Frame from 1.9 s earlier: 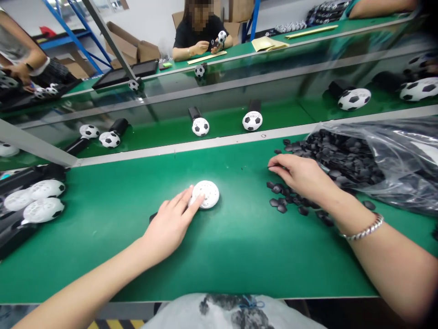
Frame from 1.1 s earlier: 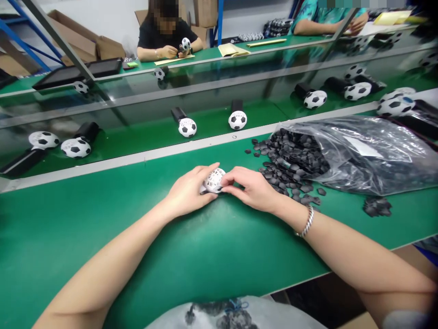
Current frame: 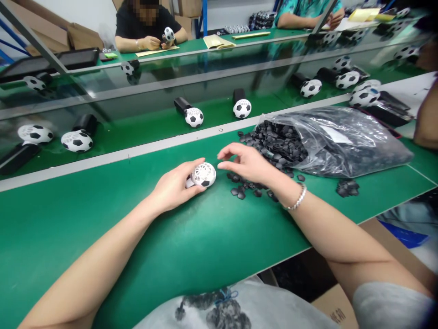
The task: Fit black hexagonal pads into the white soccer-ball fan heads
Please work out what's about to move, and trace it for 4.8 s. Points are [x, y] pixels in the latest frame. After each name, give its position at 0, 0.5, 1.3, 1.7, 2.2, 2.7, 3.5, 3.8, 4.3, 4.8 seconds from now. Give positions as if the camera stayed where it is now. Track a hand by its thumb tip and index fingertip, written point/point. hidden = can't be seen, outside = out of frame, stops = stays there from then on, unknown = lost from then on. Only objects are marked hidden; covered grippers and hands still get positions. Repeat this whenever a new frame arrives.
soccer-ball fan with black handle: [203, 175] [201, 180] [198, 176] [199, 175] [187, 172] [202, 177] [205, 177] [203, 176] [196, 174] [201, 180]
black hexagonal pad: [205, 184] [197, 187] hidden hidden hidden hidden hidden hidden hidden hidden
black hexagonal pad: hidden [222, 171] [203, 183] [202, 182] [189, 179] [191, 187] hidden hidden hidden hidden
black hexagonal pad: hidden hidden hidden hidden hidden [218, 168] [204, 186] [203, 186] [185, 184] hidden
left hand: [204, 186]/[204, 159] [186, 182]/[209, 164] [208, 190]/[204, 163] [205, 186]/[203, 165] [198, 183]/[198, 160] [199, 192]/[211, 172] [207, 188]/[210, 171] [208, 191]/[204, 171] [193, 188]/[197, 165] [197, 193]/[202, 171]
right hand: [218, 167]/[220, 162] [224, 171]/[224, 174] [206, 182]/[202, 182] [202, 182]/[199, 164] [236, 167]/[231, 166] [221, 167]/[219, 167] [204, 190]/[208, 175] [213, 180]/[219, 173] [233, 176]/[234, 179] [210, 181]/[210, 182]

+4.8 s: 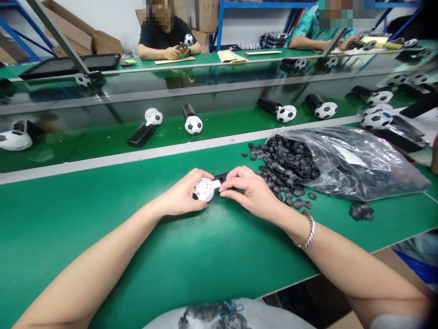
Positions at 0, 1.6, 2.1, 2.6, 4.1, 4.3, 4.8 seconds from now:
soccer-ball fan with black handle: [207, 188] [144, 137] [155, 136] stops
soccer-ball fan with black handle: hidden outside [15, 229] [119, 186] [207, 183] [207, 183] [203, 184]
black hexagonal pad: hidden hidden hidden hidden [214, 194] [212, 193] [204, 192]
left hand: [207, 203]/[213, 181] [119, 155]/[99, 138] unknown

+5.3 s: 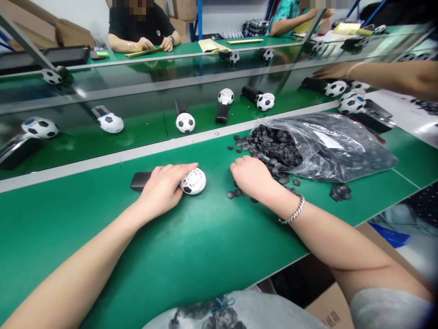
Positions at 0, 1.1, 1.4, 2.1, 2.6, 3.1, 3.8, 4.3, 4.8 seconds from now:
soccer-ball fan with black handle: [189, 181] [189, 181] [190, 180] [187, 178] [186, 180] [187, 178] [181, 168] [186, 179] [185, 180]
black hexagonal pad: hidden hidden hidden [215, 162] [198, 187] [197, 187] [184, 182] hidden hidden
left hand: [176, 185]/[198, 166] [204, 195]/[201, 167] [201, 194]/[201, 169] [193, 194]/[202, 176] [200, 194]/[201, 171] [200, 191]/[201, 172] [193, 184]/[188, 165] [188, 194]/[195, 171] [189, 195]/[196, 171]
right hand: [239, 170]/[238, 173] [202, 190]/[205, 189] [202, 184]/[209, 179] [218, 161]/[214, 160] [200, 186]/[201, 186] [198, 187]/[203, 186] [240, 151]/[239, 152] [216, 170]/[209, 168] [201, 186]/[196, 188]

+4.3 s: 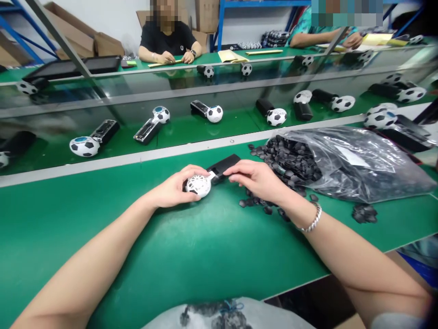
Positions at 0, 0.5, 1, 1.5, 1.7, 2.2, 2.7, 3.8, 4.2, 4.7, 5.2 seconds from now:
soccer-ball fan with black handle: [203, 183] [202, 185] [201, 182] [198, 185] [195, 187] [184, 186] hidden [149, 118] stops
soccer-ball fan with black handle: [210, 111] [210, 111] [210, 111] [210, 111] [210, 111] [210, 111] [258, 97] [222, 182] [201, 174] [209, 182] [210, 182]
left hand: [202, 197]/[210, 176] [203, 199]/[211, 177] [210, 194]/[209, 175] [208, 196]/[210, 177] [209, 196]/[210, 178] [201, 192]/[198, 172] unknown
right hand: [230, 177]/[224, 174] [215, 191]/[210, 193] [208, 189]/[208, 191] [205, 188]/[211, 189] [206, 189]/[211, 191] [211, 188]/[211, 183] [260, 111]/[268, 98] [214, 163]/[210, 178] [244, 144]/[242, 143] [245, 173]/[241, 173] [245, 177]/[245, 175]

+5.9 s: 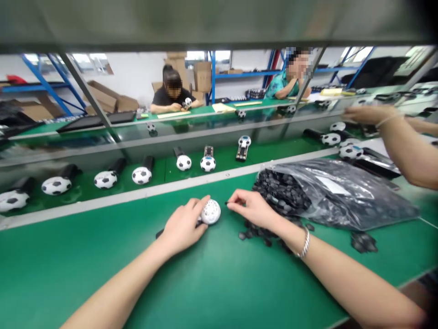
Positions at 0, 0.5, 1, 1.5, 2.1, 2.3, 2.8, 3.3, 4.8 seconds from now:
black hexagonal pad: [227, 203] [218, 218] [213, 220] [213, 224] [201, 220] [202, 220] [200, 220] hidden hidden
left hand: [202, 223]/[210, 198] [209, 225]/[211, 198] [212, 223]/[211, 199] [206, 224]/[211, 202] [191, 214]/[214, 203] [192, 213]/[214, 202] [192, 213]/[213, 202] [205, 228]/[212, 200] [216, 232]/[213, 203]
right hand: [229, 205]/[231, 206] [222, 218]/[217, 220] [215, 219]/[217, 215] [227, 206]/[228, 202] [237, 207]/[234, 207] [238, 206]/[237, 208] [225, 218]/[225, 216] [219, 220]/[213, 221] [226, 209]/[226, 204]

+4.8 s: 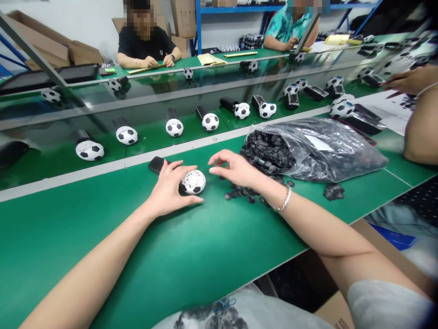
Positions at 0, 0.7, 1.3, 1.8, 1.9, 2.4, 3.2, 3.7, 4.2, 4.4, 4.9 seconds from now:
black hexagonal pad: hidden [211, 178] [204, 180] [198, 193] [198, 192] [199, 191] hidden hidden hidden hidden hidden
left hand: [201, 195]/[197, 168] [200, 197]/[202, 173] [200, 198]/[200, 172] [203, 199]/[201, 172] [203, 198]/[201, 172] [202, 195]/[202, 174] [188, 188]/[192, 170] [193, 196]/[198, 174] [196, 196]/[201, 174] [199, 196]/[201, 174] [200, 195]/[202, 175]
right hand: [210, 174]/[211, 168] [213, 182]/[212, 180] [209, 181]/[202, 180] [202, 191]/[202, 193] [201, 192]/[202, 193] [203, 185]/[210, 183] [233, 161]/[235, 161] [225, 165]/[223, 166] [201, 190]/[200, 193] stops

